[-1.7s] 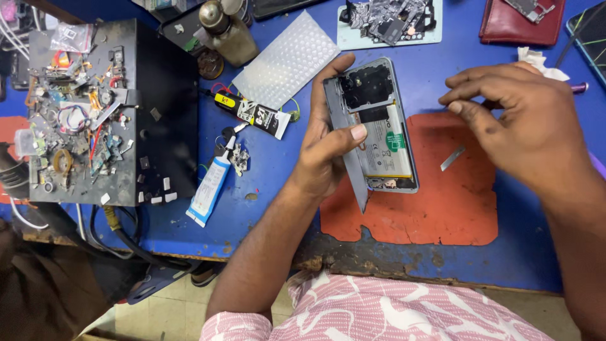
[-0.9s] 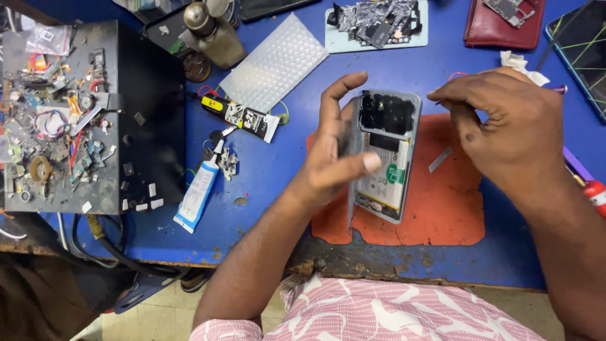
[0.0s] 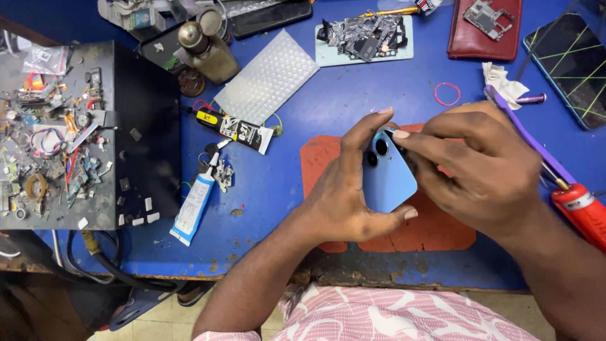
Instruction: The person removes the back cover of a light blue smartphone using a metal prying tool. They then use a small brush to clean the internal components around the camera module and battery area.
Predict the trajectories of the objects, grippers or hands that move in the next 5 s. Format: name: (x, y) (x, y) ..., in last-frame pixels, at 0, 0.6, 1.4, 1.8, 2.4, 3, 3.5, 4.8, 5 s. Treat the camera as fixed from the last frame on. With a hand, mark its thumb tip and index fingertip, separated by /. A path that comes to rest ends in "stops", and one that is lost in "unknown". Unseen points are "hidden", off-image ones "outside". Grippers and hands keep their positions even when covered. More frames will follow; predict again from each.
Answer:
opened smartphone body with exposed battery: (402, 163) (406, 192) (415, 185) (401, 180) (382, 164) (382, 162) (376, 159) (404, 159) (404, 152)
light blue phone back cover: (388, 175) (378, 186) (381, 189) (368, 186) (347, 175) (353, 172) (347, 171) (385, 177) (389, 178)
thin black adhesive strip: hidden hidden hidden (488, 97) hidden hidden hidden (416, 86) (416, 86)
left hand: (409, 215)/(375, 118) (407, 220)/(388, 123) (406, 219)/(392, 146) (393, 207)/(375, 132) (362, 176)/(348, 91) (380, 186)/(349, 100) (372, 179)/(344, 96) (416, 221)/(383, 119) (418, 225)/(386, 124)
right hand: (413, 153)/(407, 138) (408, 154)/(413, 134) (436, 133)/(434, 128) (508, 82)/(503, 91) (486, 88)/(481, 111) (434, 111)/(432, 101) (457, 101)/(462, 99) (401, 138)/(408, 124) (401, 132)/(411, 126)

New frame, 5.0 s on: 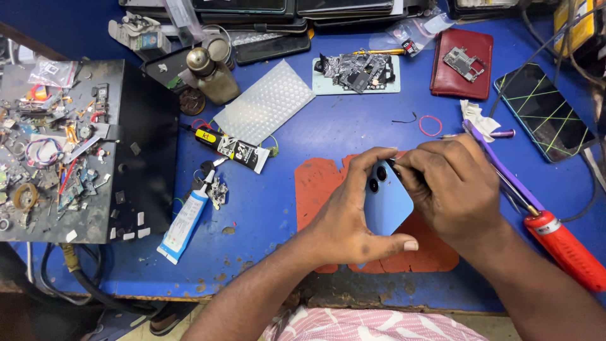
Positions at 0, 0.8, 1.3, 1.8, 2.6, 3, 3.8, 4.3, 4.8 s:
opened smartphone body with exposed battery: (400, 180) (405, 183) (403, 201) (377, 194) (335, 149) (330, 144) (328, 144) (330, 144) (331, 138)
light blue phone back cover: (386, 203) (384, 205) (374, 204) (343, 198) (308, 170) (309, 165) (309, 168) stops
left hand: (413, 248)/(384, 154) (410, 251)/(380, 150) (397, 244)/(380, 144) (346, 201)/(352, 118) (305, 152)/(287, 106) (303, 142)/(280, 108) (303, 147)/(279, 112) (302, 148)/(277, 108) (296, 154)/(274, 107)
right hand: (398, 162)/(407, 157) (399, 174)/(413, 164) (415, 165)/(421, 162) (443, 126)/(448, 144) (395, 179)/(396, 173) (360, 211)/(356, 196) (361, 205)/(363, 195) (363, 207)/(364, 195) (366, 207)/(366, 194)

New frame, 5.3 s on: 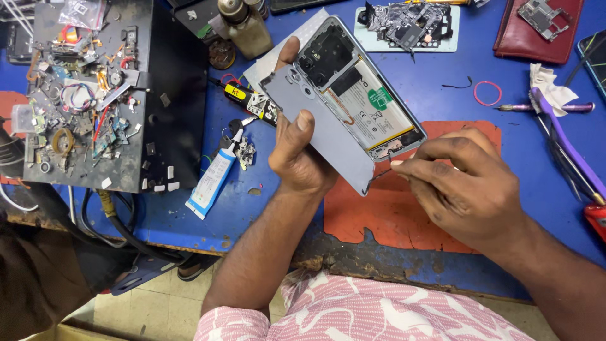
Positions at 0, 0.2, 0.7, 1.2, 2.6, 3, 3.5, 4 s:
opened smartphone body with exposed battery: (362, 89) (362, 87) (407, 104) (404, 118) (420, 118) (420, 118) (423, 127) (419, 128)
light blue phone back cover: (320, 130) (319, 129) (383, 126) (435, 108) (441, 109) (438, 110) (437, 121) (433, 126)
left hand: (309, 119)/(296, 46) (311, 121)/(295, 44) (401, 149)/(348, 65) (408, 147)/(368, 53) (412, 148)/(374, 52) (407, 143)/(381, 61) (415, 157)/(387, 70) (408, 161)/(389, 71)
right hand: (409, 172)/(403, 163) (424, 174)/(414, 160) (405, 175)/(406, 138) (447, 144)/(442, 110) (452, 149)/(450, 113) (427, 170)/(431, 114) (429, 179)/(425, 116) (431, 185)/(421, 128)

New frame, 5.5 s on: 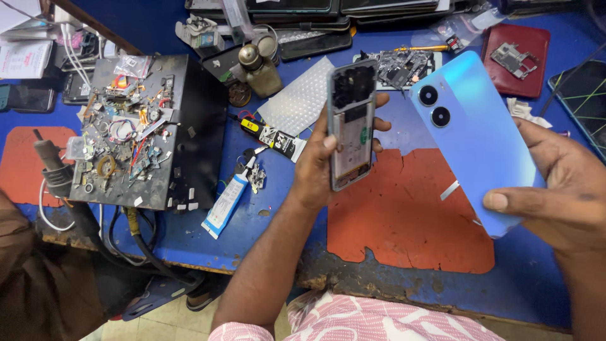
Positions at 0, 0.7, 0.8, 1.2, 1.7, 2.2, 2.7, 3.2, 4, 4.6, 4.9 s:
opened smartphone body with exposed battery: (352, 125) (315, 120) (317, 121) stops
light blue phone back cover: (476, 142) (456, 155) (455, 156) (463, 157) (460, 158) (466, 157) (432, 165) (432, 198) (417, 197) stops
black and yellow glue tube: (274, 137) (260, 130) (260, 130) (274, 139) stops
left hand: (331, 139)/(358, 85) (310, 111)/(290, 88) (310, 108)/(293, 88) (354, 136)/(367, 156) (373, 153)/(374, 163) (378, 153)/(380, 162) (398, 172)/(401, 162) (389, 150)/(408, 134) (400, 154)/(389, 155) (397, 153)/(386, 155) (397, 151)/(384, 156)
right hand: (491, 198)/(476, 141) (472, 137)/(459, 133) (469, 146)/(452, 142) (475, 160)/(451, 151) (480, 156)/(455, 152) (478, 156)/(462, 151) (470, 158)/(474, 139) (446, 176)/(440, 152) (437, 159)/(430, 154) stops

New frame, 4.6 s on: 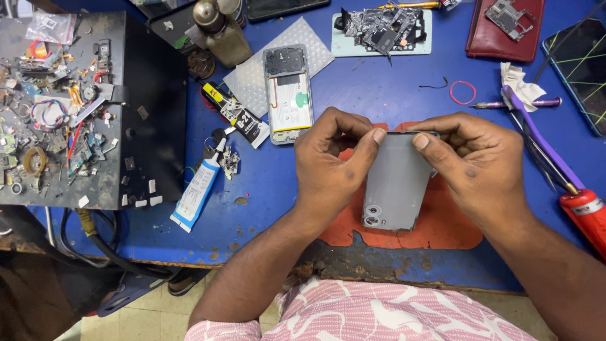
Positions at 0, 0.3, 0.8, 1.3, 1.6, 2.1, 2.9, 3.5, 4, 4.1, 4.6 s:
left hand: (379, 133)/(366, 135) (378, 130)/(363, 136) (377, 130)/(365, 134) (376, 132)/(362, 134) (375, 131)/(363, 133) (374, 130)/(360, 132) (379, 137)/(388, 122) (386, 139)/(382, 136) (385, 137)/(386, 135) (386, 137)/(388, 134) (395, 142)/(394, 142)
right hand: (418, 138)/(411, 131) (417, 139)/(410, 130) (417, 140)/(410, 131) (414, 138)/(409, 129) (413, 140)/(408, 129) (411, 141)/(407, 130) (421, 143)/(420, 141) (416, 144)/(412, 136) (413, 138)/(414, 125) (415, 137)/(416, 125) (409, 147)/(408, 133)

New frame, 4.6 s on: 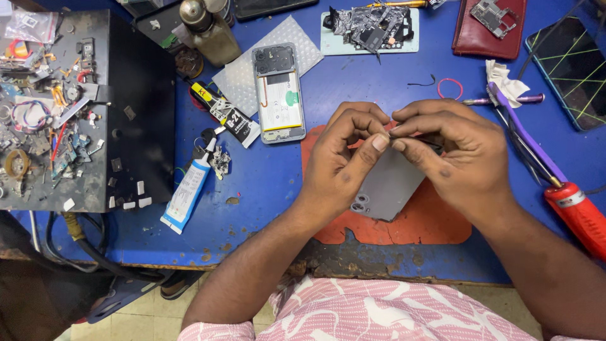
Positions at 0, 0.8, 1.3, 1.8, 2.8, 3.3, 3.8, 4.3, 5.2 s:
light blue phone back cover: (390, 180) (390, 174) (384, 179) (386, 174) (349, 113) (370, 127) (384, 170) (387, 159) (382, 156)
left hand: (384, 138)/(383, 139) (383, 145)/(385, 126) (383, 145)/(381, 126) (375, 133)/(371, 125) (372, 161)/(368, 173) (370, 165)/(373, 162) (365, 131)/(362, 114) (386, 151)/(378, 144) (390, 158)/(386, 153)
right hand: (398, 143)/(396, 130) (420, 127)/(420, 115) (415, 131)/(411, 113) (407, 137)/(404, 122) (424, 141)/(455, 107) (421, 144)/(434, 131) (409, 145)/(409, 120) (408, 139)/(412, 124) (410, 143)/(411, 127)

